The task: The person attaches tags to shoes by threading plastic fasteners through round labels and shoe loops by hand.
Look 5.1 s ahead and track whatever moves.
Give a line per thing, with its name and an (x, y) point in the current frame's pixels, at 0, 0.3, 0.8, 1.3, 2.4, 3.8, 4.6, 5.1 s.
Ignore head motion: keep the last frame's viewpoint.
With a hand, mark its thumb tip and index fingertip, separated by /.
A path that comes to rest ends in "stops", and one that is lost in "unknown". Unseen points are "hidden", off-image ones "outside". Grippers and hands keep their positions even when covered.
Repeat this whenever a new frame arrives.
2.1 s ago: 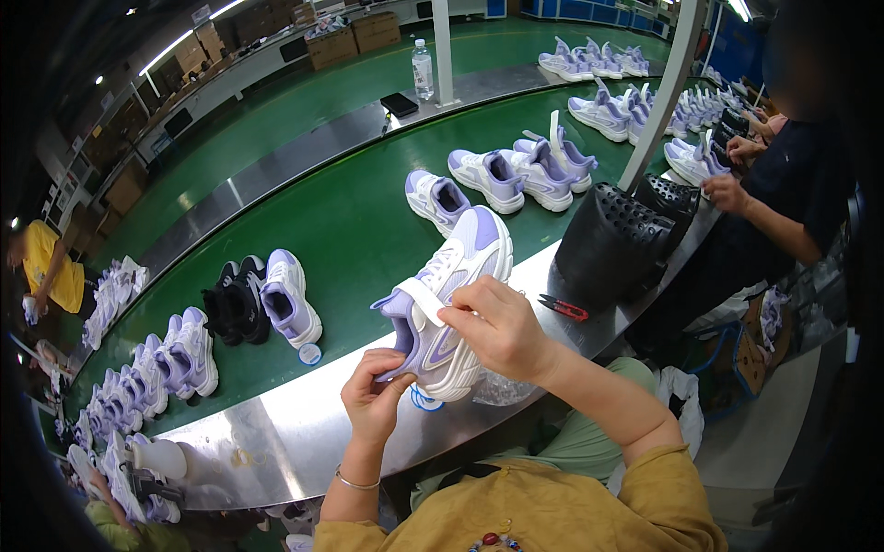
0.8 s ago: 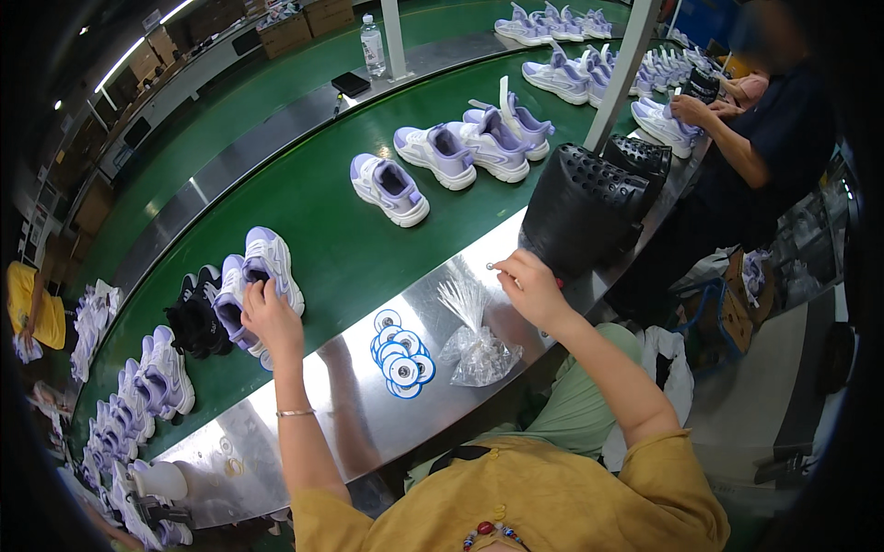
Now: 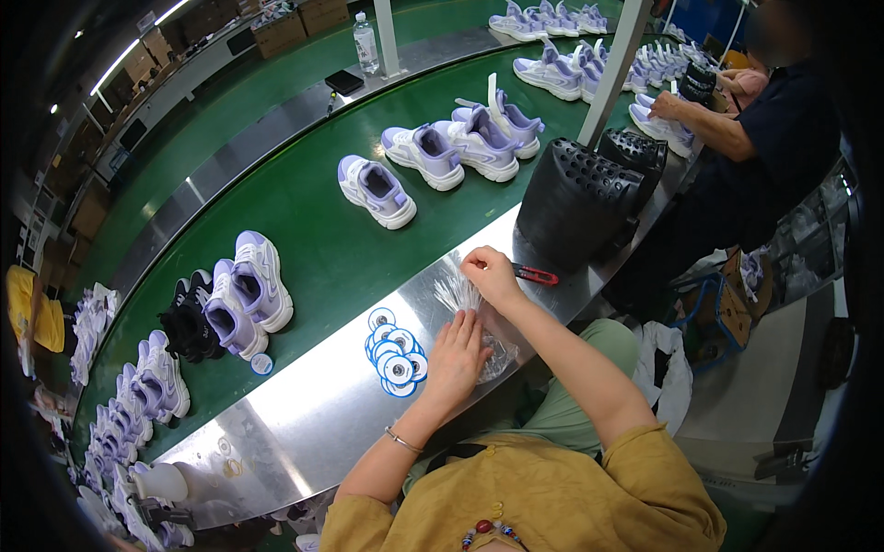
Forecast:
white and lavender sneaker: (376, 192) (376, 192) (376, 192) (376, 192) (376, 192) (344, 197) (358, 214) (326, 224)
round blue and white tag: (381, 320) (381, 320) (381, 320) (378, 314) (408, 318) (439, 279) hidden hidden
clear plastic loop fastener: (463, 269) (464, 253) (476, 231) (463, 271) (414, 310) (420, 260) (378, 260) (358, 253)
left hand: (487, 349)/(479, 322) (489, 350)/(477, 323) (461, 340)/(458, 320) (375, 305)/(361, 300) (394, 312)/(406, 317) (370, 220)/(364, 219) (365, 267)/(368, 265) (337, 261)/(338, 260)
right hand: (464, 266)/(465, 268) (467, 240)/(472, 244) (481, 216)/(477, 219) (463, 267)/(465, 272) (422, 304)/(425, 302) (432, 264)/(430, 262) (392, 259)/(392, 258) (387, 248)/(382, 240)

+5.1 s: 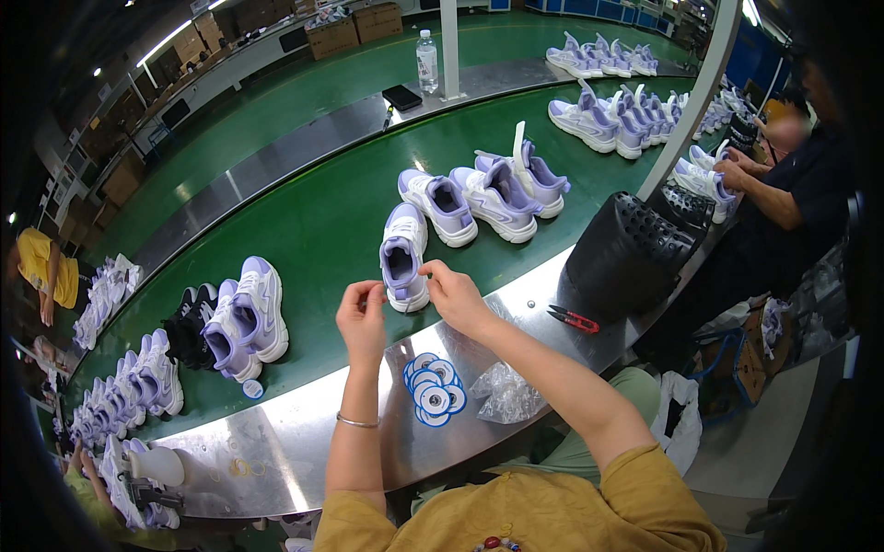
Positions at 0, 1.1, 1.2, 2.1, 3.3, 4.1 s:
white and lavender sneaker: (403, 255) (403, 255) (403, 255) (403, 255) (372, 265) (373, 260)
clear plastic loop fastener: (401, 282) (392, 292) (393, 294) (379, 292) hidden (512, 299)
left hand: (378, 287)/(380, 286) (373, 292)/(374, 293) (374, 293)/(375, 294) (378, 303)/(371, 283) (378, 301)/(366, 288) (511, 351)/(494, 355)
right hand: (430, 280)/(426, 271) (405, 298)/(411, 300) (408, 296)/(413, 297) (385, 296)/(387, 297) (472, 282)/(470, 281) (516, 294)/(520, 297)

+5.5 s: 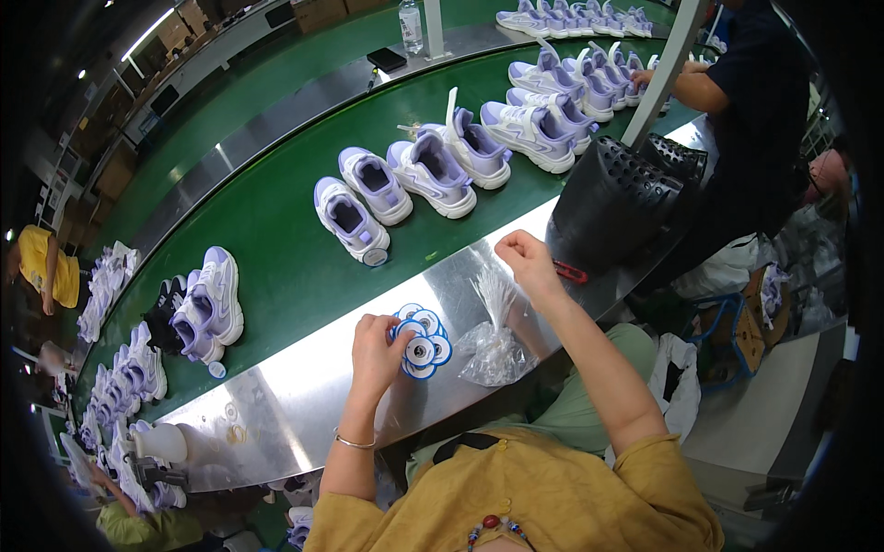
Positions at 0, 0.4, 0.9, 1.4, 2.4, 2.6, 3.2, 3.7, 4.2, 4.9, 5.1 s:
round blue and white tag: (409, 333) (417, 349) (440, 306) (454, 277) (482, 258) hidden hidden hidden hidden hidden hidden
clear plastic loop fastener: (495, 251) (481, 269) (449, 298) (467, 269) (477, 246) (490, 223) (493, 208) (474, 208) (456, 214) (463, 194) (464, 196)
left hand: (413, 335)/(400, 325) (424, 348)/(407, 341) (437, 294)/(427, 292) (449, 284)/(446, 273) (474, 249)/(471, 253) (482, 224)/(480, 222) (459, 209)/(442, 201) (447, 212)/(446, 216) (444, 215)/(446, 218) (459, 203)/(462, 201) (462, 204)/(465, 206)
right hand: (496, 247)/(496, 249) (483, 268)/(484, 268) (443, 304)/(449, 302) (471, 270)/(476, 267) (485, 258)/(485, 253) (503, 231)/(504, 229) (506, 210)/(505, 209) (485, 207)/(484, 206) (466, 213)/(465, 211) (471, 191)/(465, 186) (472, 191)/(467, 188)

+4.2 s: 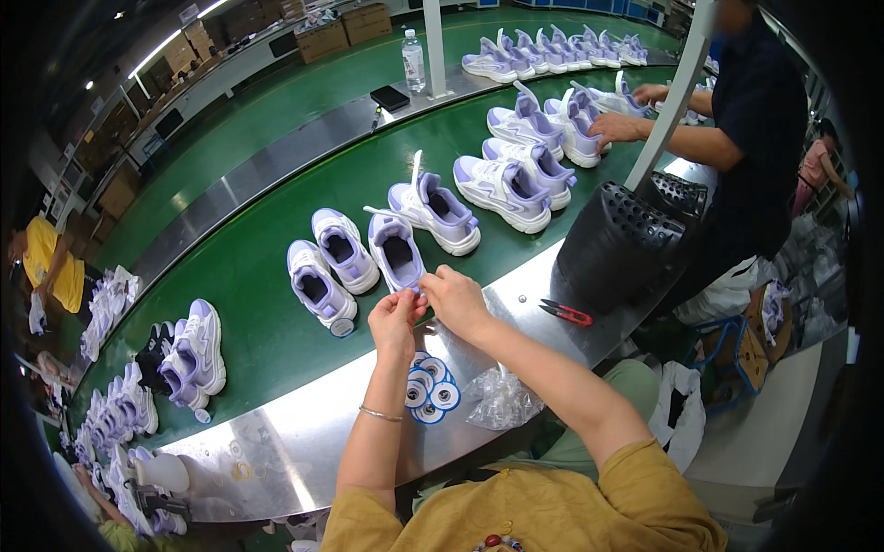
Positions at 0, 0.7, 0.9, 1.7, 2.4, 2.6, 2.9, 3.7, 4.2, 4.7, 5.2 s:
white and lavender sneaker: (396, 254) (398, 250) (398, 250) (398, 250) (398, 250) (398, 250) (398, 250) (407, 254) (463, 255) (493, 260) (474, 262)
left hand: (407, 290)/(410, 292) (417, 283)/(420, 280) (420, 283)/(424, 284) (404, 289)/(406, 282) (416, 294)/(411, 269) (418, 293)/(411, 266) (414, 293)/(406, 271) (394, 276)/(379, 277) (466, 298)/(428, 268) (486, 299)/(452, 275) (489, 306)/(450, 274)
right hand: (428, 288)/(427, 286) (428, 271)/(423, 264) (429, 271)/(426, 267) (416, 278)/(421, 278) (419, 290)/(424, 287) (422, 287)/(426, 279) (419, 292)/(422, 282) (429, 298)/(425, 287) (499, 263)/(498, 238) (528, 283)/(515, 269) (566, 280)/(563, 252)

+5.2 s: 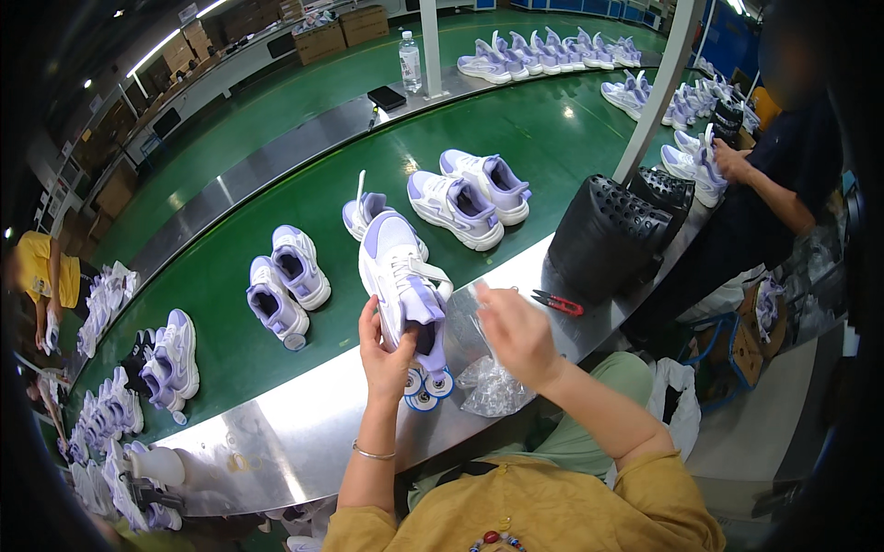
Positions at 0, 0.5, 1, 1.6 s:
white and lavender sneaker: (403, 287) (426, 297) (437, 296) (432, 301)
left hand: (414, 331)/(379, 299) (435, 340)/(407, 308) (449, 344)/(423, 307) (442, 343)/(410, 313)
right hand: (477, 316)/(469, 290) (469, 293)/(462, 274) (478, 307)/(466, 292) (478, 320)/(445, 310)

